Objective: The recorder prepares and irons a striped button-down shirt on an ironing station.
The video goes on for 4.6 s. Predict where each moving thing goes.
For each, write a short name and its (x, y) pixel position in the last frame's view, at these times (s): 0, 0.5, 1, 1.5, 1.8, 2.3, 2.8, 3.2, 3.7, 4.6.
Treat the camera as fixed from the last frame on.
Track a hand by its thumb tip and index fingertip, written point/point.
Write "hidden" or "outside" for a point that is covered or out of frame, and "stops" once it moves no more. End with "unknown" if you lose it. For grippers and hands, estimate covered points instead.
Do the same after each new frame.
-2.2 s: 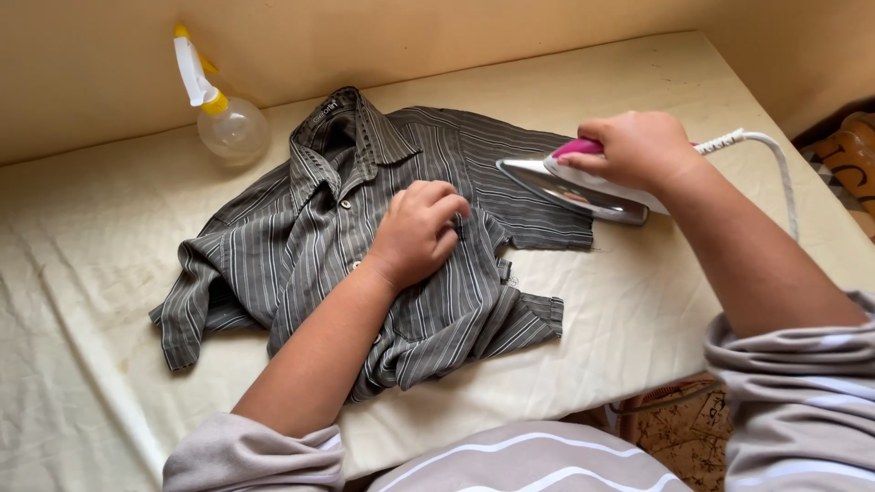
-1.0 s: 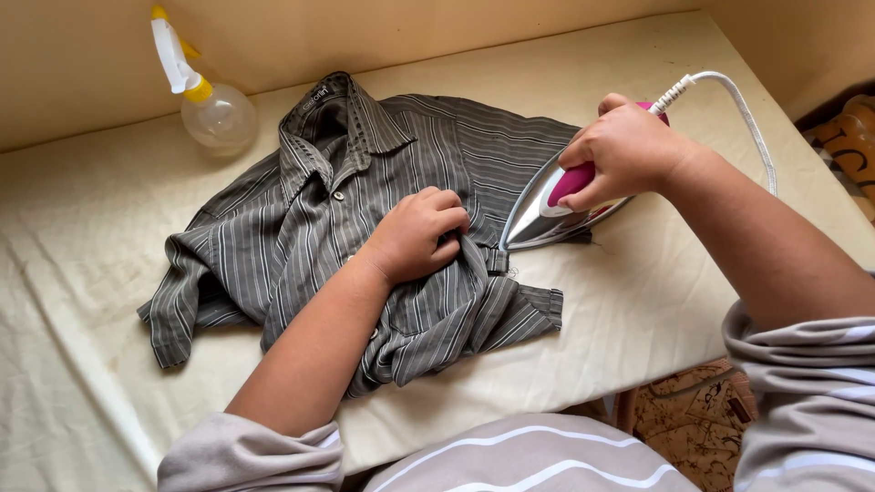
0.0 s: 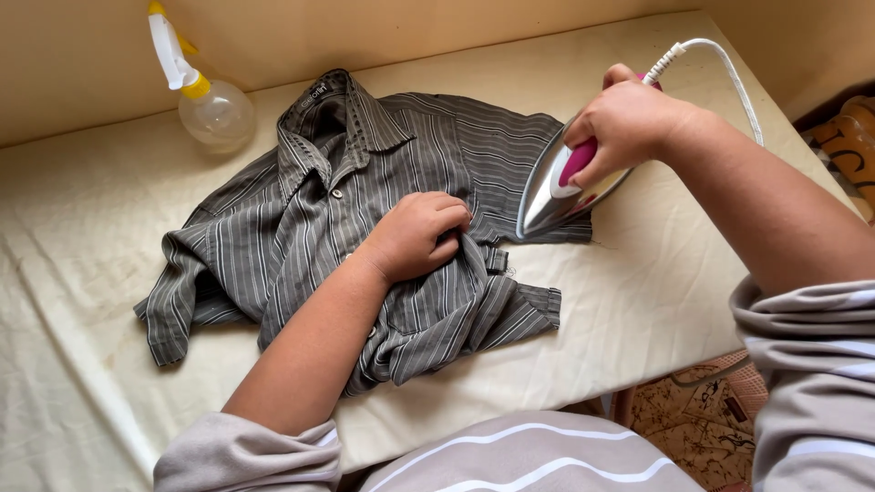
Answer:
white and pink clothes iron: (577, 167) (583, 163) (580, 199) (582, 173) (577, 183) (566, 142) (544, 140) (534, 141) (518, 126) (587, 154)
right hand: (575, 178)/(596, 163) (585, 177)/(608, 160) (596, 235)/(606, 206) (583, 196)/(607, 175) (587, 203)/(601, 184) (533, 127)/(576, 116) (515, 124)/(547, 107) (499, 121)/(547, 114) (488, 96)/(538, 95) (562, 111)/(617, 118)

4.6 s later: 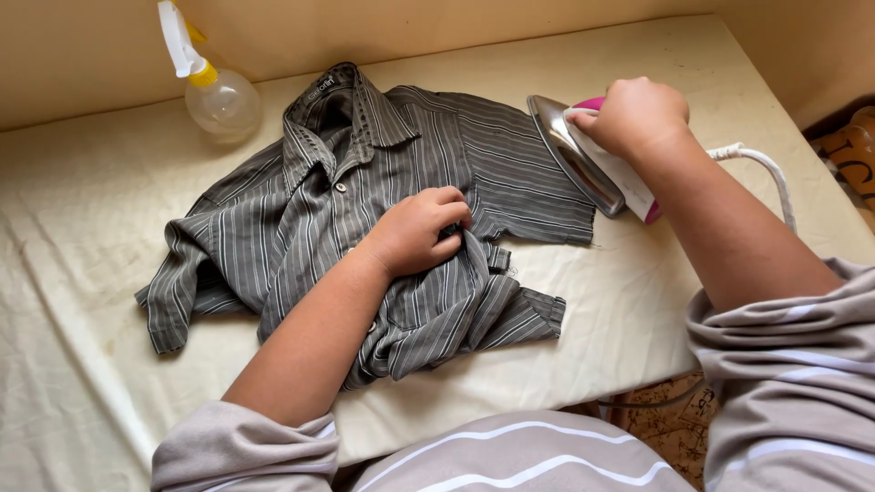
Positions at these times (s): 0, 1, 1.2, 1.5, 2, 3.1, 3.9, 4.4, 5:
white and pink clothes iron: (593, 159) (587, 163) (575, 149) (562, 168) (533, 145) (523, 159) (506, 194) (521, 185) (570, 151)
right hand: (570, 116)/(625, 123) (557, 141)/(604, 132) (543, 121)/(595, 113) (533, 163)/(573, 138) (504, 121)/(553, 111) (496, 128)/(536, 120) (487, 171)/(525, 157) (499, 160)/(537, 145) (550, 113)/(596, 121)

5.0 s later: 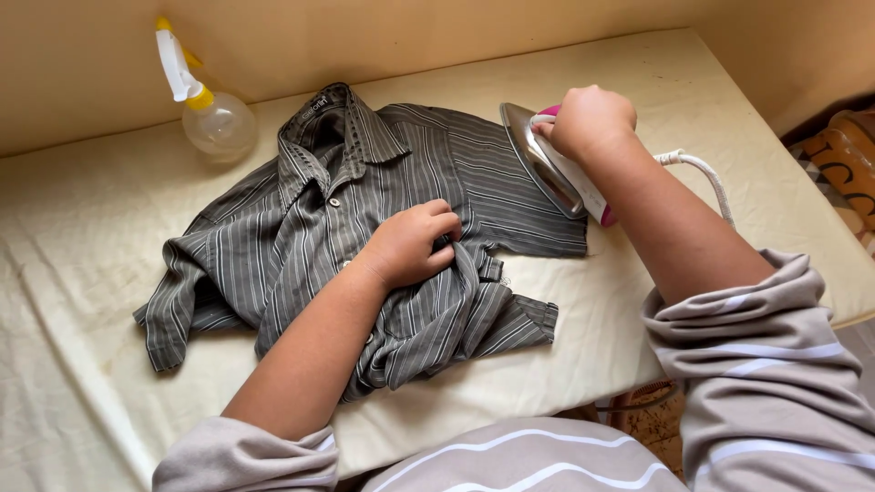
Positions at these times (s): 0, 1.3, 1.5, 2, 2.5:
white and pink clothes iron: (558, 161) (618, 166) (632, 174) (634, 168) (681, 60)
right hand: (537, 125)/(582, 132) (600, 131)/(644, 128) (612, 144)/(657, 140) (613, 135)/(652, 129) (716, 35)/(714, 59)

